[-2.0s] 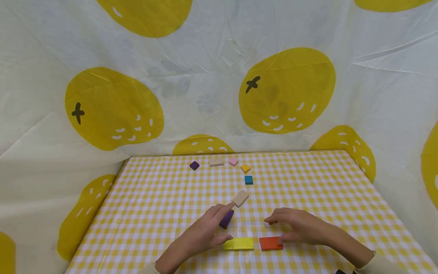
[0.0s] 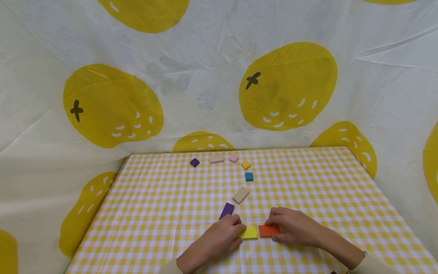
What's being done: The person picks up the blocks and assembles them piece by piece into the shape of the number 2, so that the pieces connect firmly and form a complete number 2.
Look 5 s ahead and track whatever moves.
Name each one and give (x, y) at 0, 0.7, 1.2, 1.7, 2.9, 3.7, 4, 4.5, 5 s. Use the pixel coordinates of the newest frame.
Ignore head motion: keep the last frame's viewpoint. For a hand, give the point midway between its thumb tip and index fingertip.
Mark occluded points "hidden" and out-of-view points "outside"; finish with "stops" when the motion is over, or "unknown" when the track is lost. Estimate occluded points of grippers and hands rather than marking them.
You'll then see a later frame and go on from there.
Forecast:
left hand: (249, 237) (249, 232) (249, 230) (249, 229) (249, 228) (249, 227) (238, 211) (231, 209) (233, 210)
right hand: (273, 234) (271, 231) (267, 229) (263, 229) stops

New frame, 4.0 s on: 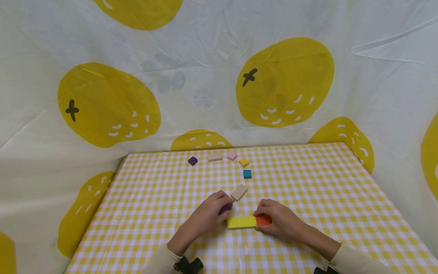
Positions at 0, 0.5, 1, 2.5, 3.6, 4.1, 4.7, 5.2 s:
long purple block: (226, 209) (226, 209) (226, 208) (229, 205) (233, 204) (235, 204) stops

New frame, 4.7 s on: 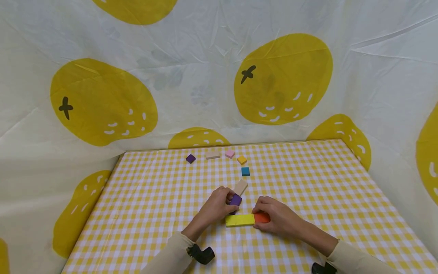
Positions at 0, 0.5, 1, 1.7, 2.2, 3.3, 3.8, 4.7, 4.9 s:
left hand: (241, 203) (243, 203) (243, 203) (244, 204) (243, 190) (250, 186) stops

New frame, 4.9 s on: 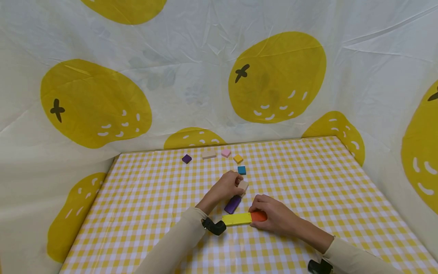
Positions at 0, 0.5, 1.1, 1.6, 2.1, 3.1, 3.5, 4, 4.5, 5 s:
left hand: (249, 186) (250, 187) (250, 188) (250, 188) (249, 188) (259, 219) stops
right hand: (254, 221) (254, 221) (254, 221) (254, 221) (255, 220) (262, 197) (257, 193) (247, 190) stops

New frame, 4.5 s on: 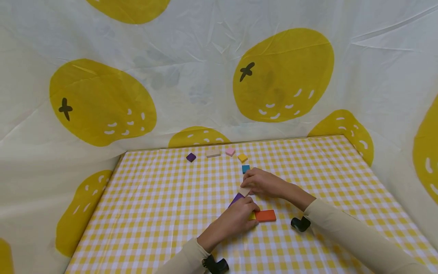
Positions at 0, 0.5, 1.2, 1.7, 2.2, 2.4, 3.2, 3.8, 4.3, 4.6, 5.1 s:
teal square block: (246, 169) (246, 169) (246, 169) (246, 169) (246, 170) (246, 170) (249, 171) (251, 175) stops
right hand: (250, 192) (250, 192) (252, 189) (253, 179) (252, 173) (251, 172) (251, 176) (253, 178) stops

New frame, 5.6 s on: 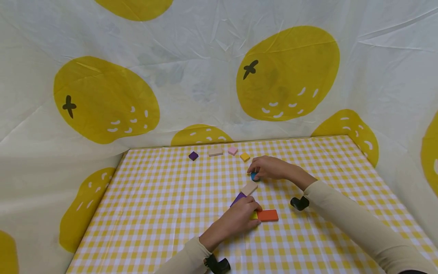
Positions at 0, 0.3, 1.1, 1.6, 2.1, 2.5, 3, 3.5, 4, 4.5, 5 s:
small yellow square block: (245, 157) (245, 157) (245, 157) (245, 157) (245, 157) (245, 157) (244, 157) (245, 158) (249, 160) (252, 163) (254, 165)
right hand: (256, 178) (257, 178) (258, 179) (255, 170) (254, 158) (252, 155) (249, 156) (253, 158) (256, 161) (259, 163) (259, 165)

